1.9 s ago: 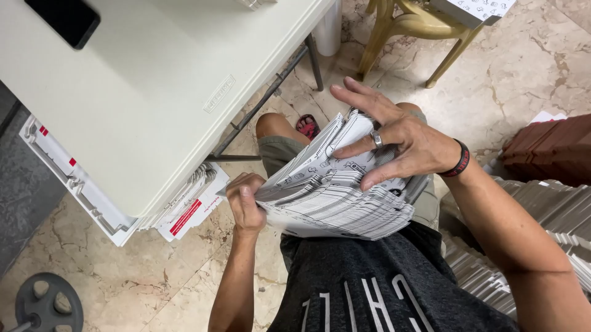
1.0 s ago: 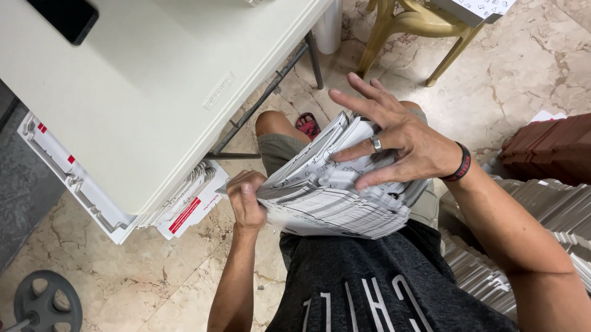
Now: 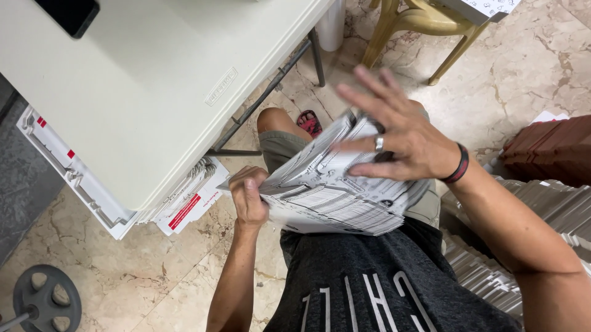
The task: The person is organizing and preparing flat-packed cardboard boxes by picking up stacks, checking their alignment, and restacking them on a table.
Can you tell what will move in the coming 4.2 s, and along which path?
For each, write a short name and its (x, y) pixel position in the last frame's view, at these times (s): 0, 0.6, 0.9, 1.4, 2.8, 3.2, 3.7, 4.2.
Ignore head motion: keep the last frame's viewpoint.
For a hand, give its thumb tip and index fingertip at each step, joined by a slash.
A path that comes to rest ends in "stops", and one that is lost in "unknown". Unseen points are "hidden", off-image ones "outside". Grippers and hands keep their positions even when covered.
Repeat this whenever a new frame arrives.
left hand: (250, 182)/(268, 195) (255, 181)/(270, 195) (255, 180)/(270, 194) (257, 178)/(269, 194) (260, 177)/(272, 192) (262, 175)/(279, 186) (265, 170)/(277, 186) (267, 169)/(284, 178)
right hand: (346, 172)/(329, 148) (355, 198)/(336, 165) (346, 176)/(330, 148) (348, 202)/(330, 169) (345, 196)/(325, 167) (344, 183)/(319, 169) (343, 195)/(327, 168) (339, 186)/(315, 171)

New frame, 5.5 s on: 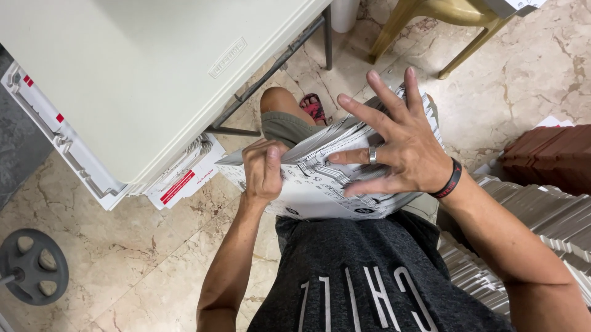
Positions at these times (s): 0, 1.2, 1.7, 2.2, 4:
stack of white printed flat boxes: (331, 172) (351, 137) (160, 63) (184, 65) (184, 65)
left hand: (275, 150)/(286, 167) (271, 166)/(264, 151) (19, 70)/(7, 87) outside outside
right hand: (341, 193)/(325, 157) (420, 140)/(457, 116) (191, 5)/outside outside outside

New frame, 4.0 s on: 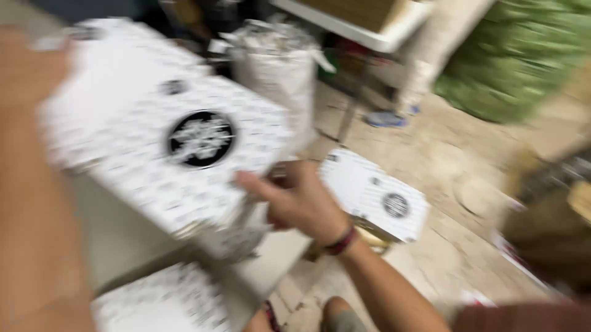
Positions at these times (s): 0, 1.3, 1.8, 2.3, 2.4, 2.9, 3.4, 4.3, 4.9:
stack of white printed flat boxes: (166, 124) (248, 108) (391, 251) (452, 312) (443, 322) outside outside outside outside
right hand: (240, 176)/(263, 202) (366, 122)/(397, 129) unknown

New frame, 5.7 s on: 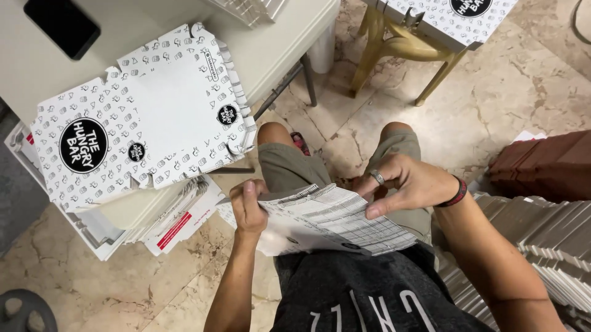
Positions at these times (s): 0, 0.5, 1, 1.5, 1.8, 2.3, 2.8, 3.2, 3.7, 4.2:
stack of white printed flat boxes: (325, 221) (324, 225) (321, 216) (320, 216) (319, 217) (319, 217) (316, 217) stops
left hand: (247, 184)/(265, 202) (241, 194)/(260, 214) (244, 191)/(260, 211) stops
right hand: (363, 218)/(345, 202) (358, 212)/(343, 204) (353, 218)/(334, 192) (352, 192)/(330, 182) (347, 221)/(328, 193) (345, 199)/(322, 191) (344, 217)/(326, 192) (337, 195)/(321, 174) (339, 220)/(321, 188) (343, 215)/(323, 186)

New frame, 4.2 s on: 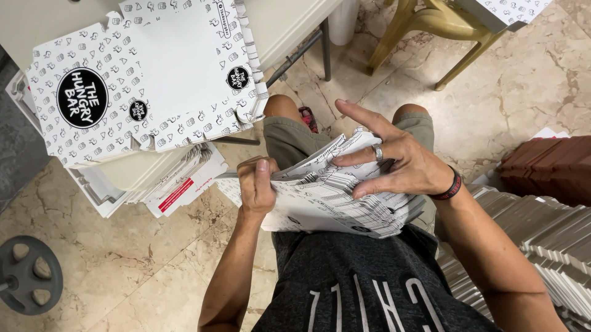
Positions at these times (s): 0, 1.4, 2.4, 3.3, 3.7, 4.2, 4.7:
stack of white printed flat boxes: (146, 79) (146, 79) (146, 79) (146, 79) (146, 79) (170, 109) (194, 140)
stack of white printed flat boxes: (327, 192) (306, 166) (289, 196) (309, 205) (212, 262) (88, 95) (102, 182)
left hand: (264, 162)/(272, 184) (294, 96)/(312, 105) unknown
right hand: (357, 196)/(339, 164) (370, 177)/(382, 134) outside (408, 116)/(405, 135) (423, 113)/(439, 64) (221, 27)/(272, 2) (268, 110)/(312, 89)

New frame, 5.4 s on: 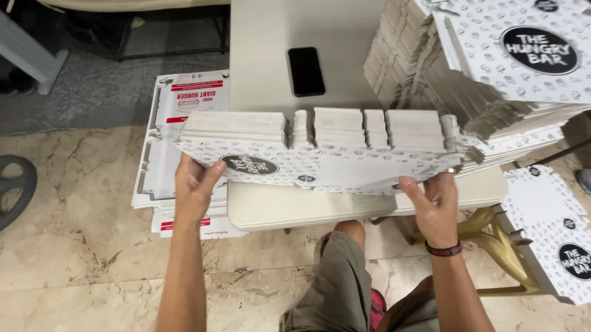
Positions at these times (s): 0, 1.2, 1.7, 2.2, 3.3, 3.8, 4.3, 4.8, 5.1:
stack of white printed flat boxes: (319, 143) (320, 130) (545, 329) (584, 254) (586, 227) (579, 230) (570, 228) (571, 228) (575, 226)
stack of white printed flat boxes: (319, 159) (328, 142) outside outside outside outside outside outside outside
left hand: (229, 165)/(205, 131) (228, 179)/(213, 155) (440, 272)/(436, 242) (579, 184)/(542, 176) (573, 163)/(532, 153) (512, 209)/(503, 176) (502, 211)/(491, 189) stops
right hand: (411, 179)/(416, 167) (428, 164)/(431, 179) outside outside outside (571, 168)/(579, 190) (560, 169)/(580, 190) (561, 170)/(571, 190) (562, 170)/(579, 189)

